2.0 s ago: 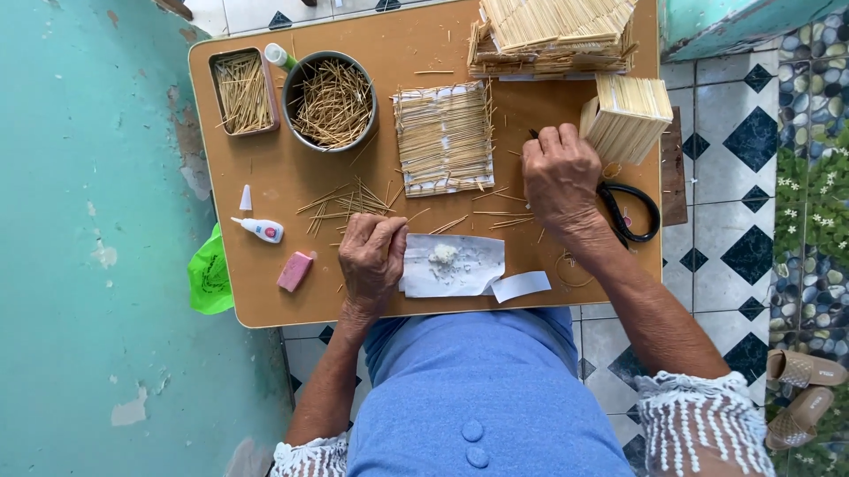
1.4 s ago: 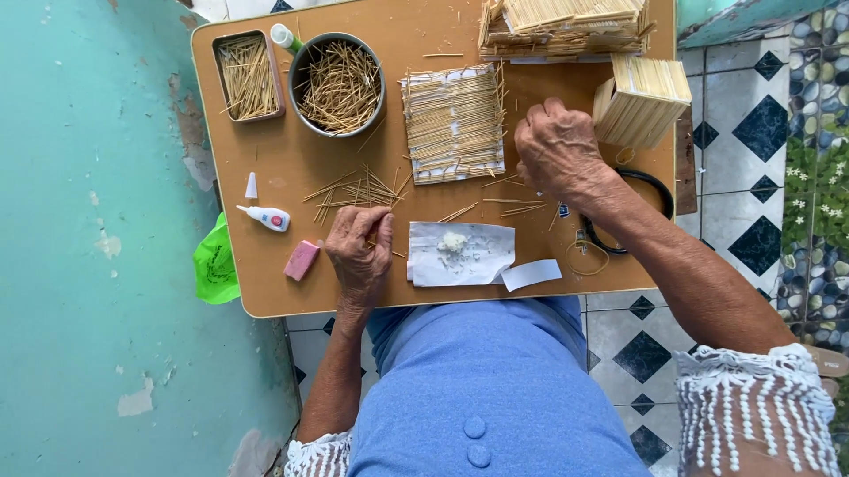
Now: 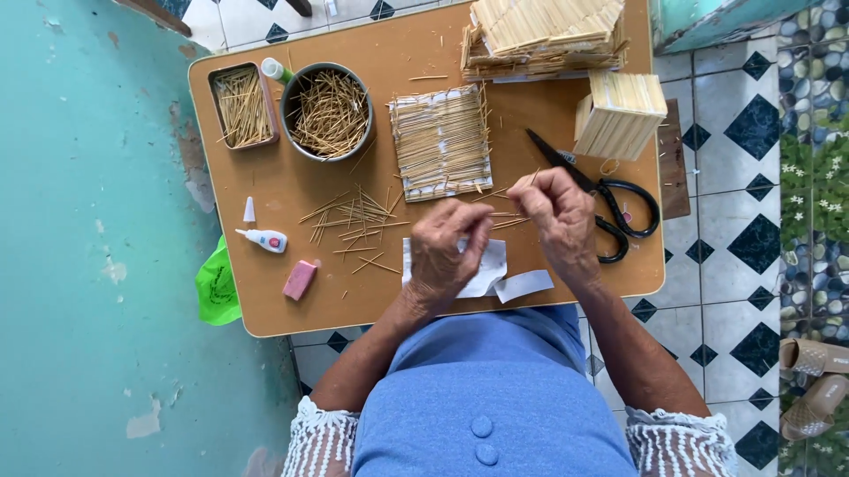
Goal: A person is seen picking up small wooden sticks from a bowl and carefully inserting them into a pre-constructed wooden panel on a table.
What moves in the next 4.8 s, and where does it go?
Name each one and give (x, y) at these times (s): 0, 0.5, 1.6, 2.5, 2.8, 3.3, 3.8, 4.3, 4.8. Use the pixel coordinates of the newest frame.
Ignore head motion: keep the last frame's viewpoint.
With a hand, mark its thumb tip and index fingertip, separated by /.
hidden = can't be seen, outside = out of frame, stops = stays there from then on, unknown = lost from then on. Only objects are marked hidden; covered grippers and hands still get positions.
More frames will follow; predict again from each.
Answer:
thin wooden stick: (495, 193) (510, 157) (491, 163) (499, 151) (498, 150) (500, 149) (500, 151) stops
left hand: (488, 217)/(492, 210) (482, 192)/(475, 169) (475, 220)/(481, 156) (474, 208)/(487, 153) (474, 205)/(488, 152) (473, 203)/(488, 151) (474, 202)/(487, 153) (472, 204)/(474, 161) (472, 200)/(471, 168)
right hand: (520, 185)/(512, 196) (503, 160)/(501, 176) (496, 167)/(496, 167) (496, 167)/(493, 173) (495, 167)/(493, 171) (494, 167)/(493, 170) (523, 160)/(511, 160) (511, 149)/(502, 151) (509, 153)/(501, 149)

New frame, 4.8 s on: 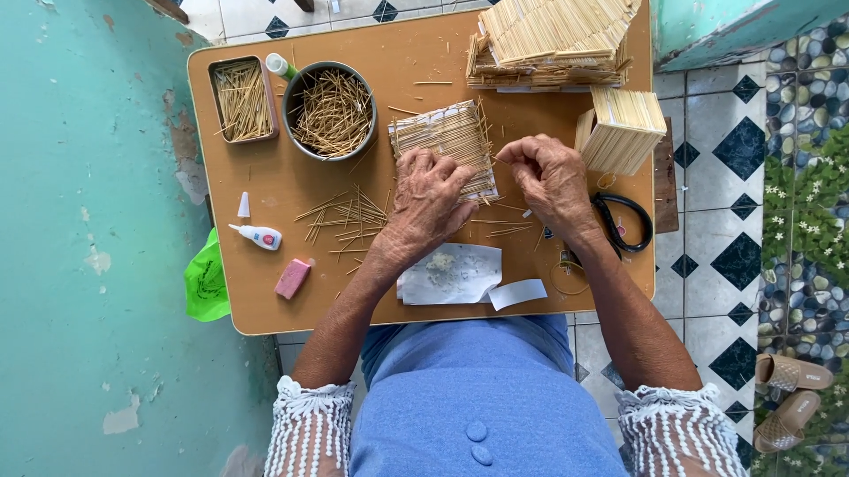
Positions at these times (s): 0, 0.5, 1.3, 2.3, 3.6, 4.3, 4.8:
thin wooden stick: (496, 160) (497, 157) (493, 167) (492, 176) stops
left hand: (472, 207)/(473, 175) (478, 205)/(476, 178) (479, 204)/(480, 179) (481, 208)/(484, 183) (484, 190)/(488, 184) stops
right hand: (512, 162)/(504, 159) (511, 160)/(504, 149) (499, 172)/(496, 162) (492, 174)/(497, 160) (492, 172)/(495, 161) (494, 169)/(497, 160) (487, 173)/(496, 165)

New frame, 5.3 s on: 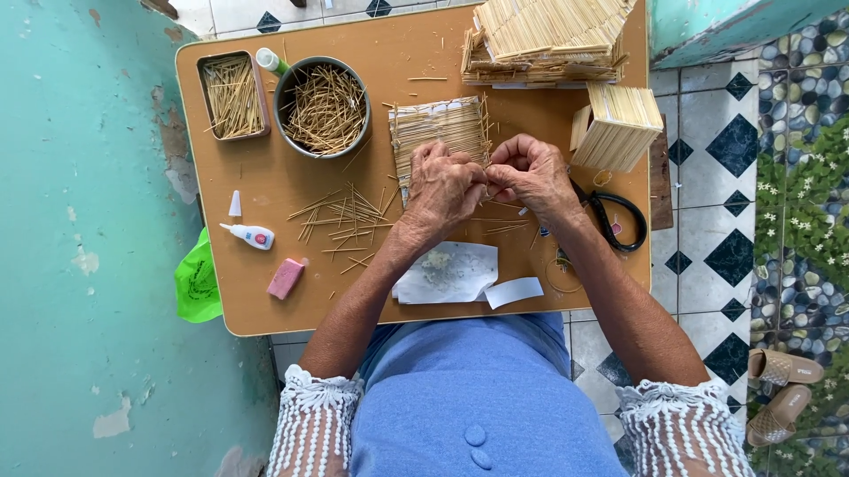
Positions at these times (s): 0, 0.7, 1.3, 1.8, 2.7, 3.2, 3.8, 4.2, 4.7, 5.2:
thin wooden stick: (486, 174) (488, 176) (489, 177) (488, 180) (489, 181) (487, 181) (487, 181) (493, 164) (490, 155) (490, 153)
left hand: (481, 189)/(482, 186) (487, 183)/(483, 181) (484, 183)/(479, 182) (485, 182)/(480, 183) (483, 186)/(483, 184) (485, 187)/(485, 184) (484, 186)/(485, 184) (485, 186)/(487, 180) (485, 165)/(487, 161) (485, 160)/(486, 160)
right hand: (482, 169)/(493, 161) (483, 191)/(496, 165) (487, 185)/(494, 171) (491, 183)/(495, 179) (489, 183)/(494, 175) (488, 182)/(487, 178) (487, 181)/(484, 179) (497, 166)/(493, 162) (493, 151)/(490, 152) (494, 153)/(492, 152)

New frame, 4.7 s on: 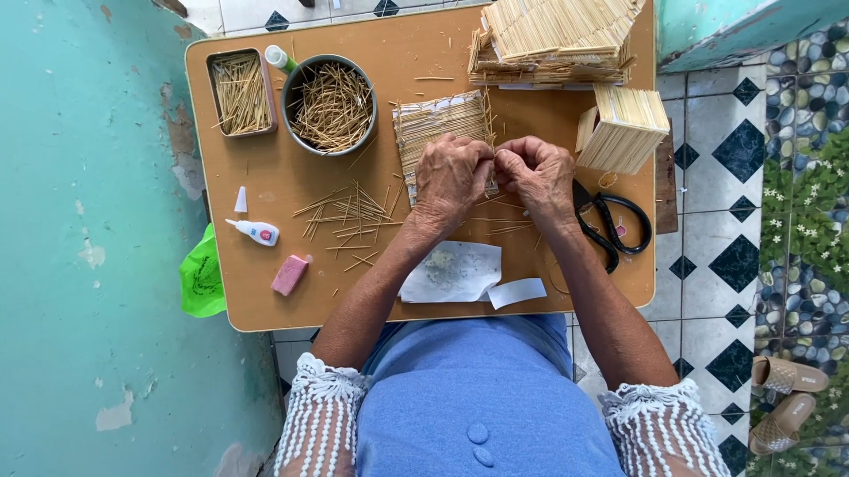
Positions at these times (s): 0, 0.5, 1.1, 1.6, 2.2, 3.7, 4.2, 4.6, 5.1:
right hand: (498, 152)/(495, 153) (499, 153)/(498, 152) (497, 157)/(497, 149) (501, 149)/(496, 144) (496, 147)/(493, 142) (502, 153)/(514, 123) (500, 150)/(514, 134) (494, 164)/(507, 140) (493, 160)/(508, 142)

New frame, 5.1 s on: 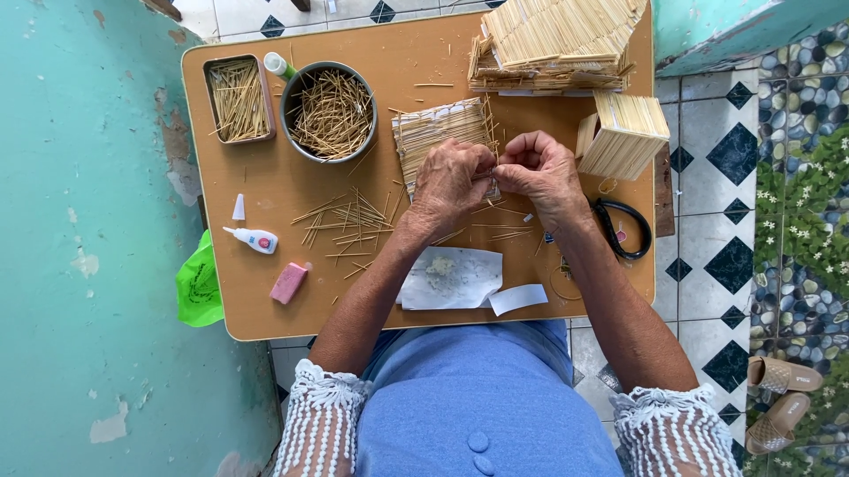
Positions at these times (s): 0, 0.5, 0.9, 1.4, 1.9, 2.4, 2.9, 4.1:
thin wooden stick: (495, 170) (494, 172) (495, 169) (497, 165) (495, 159) (503, 155) (508, 143) (503, 162)
left hand: (486, 184)/(489, 170) (485, 188)/(488, 171) (487, 184)/(489, 167) (487, 178)/(491, 166) (488, 175)/(492, 167) (500, 170)/(504, 167) (504, 171)/(507, 168) (489, 170)/(496, 159)
right hand: (494, 167)/(509, 148) (495, 169)/(510, 152) (493, 167)/(509, 150) (500, 167)/(515, 144) (498, 158)/(500, 153) (506, 137)/(509, 139) (504, 152)/(508, 155) (507, 165)/(505, 167)

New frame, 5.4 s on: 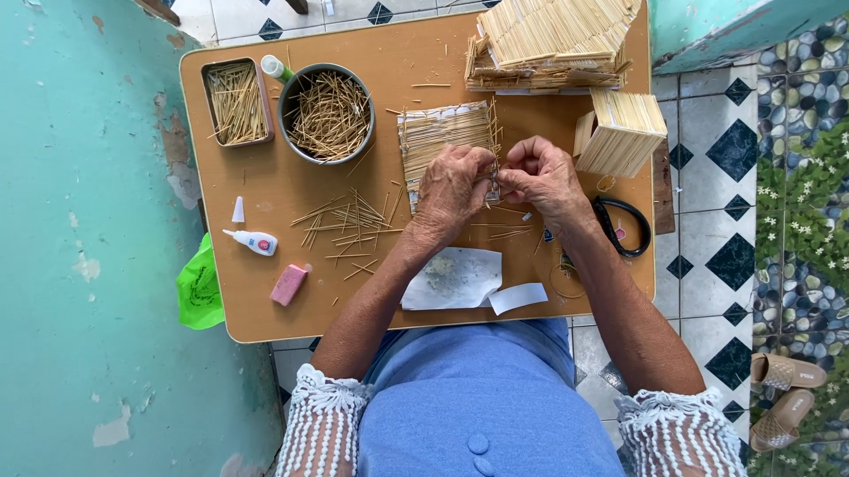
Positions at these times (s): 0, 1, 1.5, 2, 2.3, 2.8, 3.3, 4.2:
left hand: (487, 185)/(495, 161) (487, 181)/(489, 165) (486, 184)/(489, 164) (485, 184)/(490, 160) (484, 183)/(489, 159) (484, 182)/(489, 158) (483, 182)/(488, 161) (482, 167)/(495, 146)

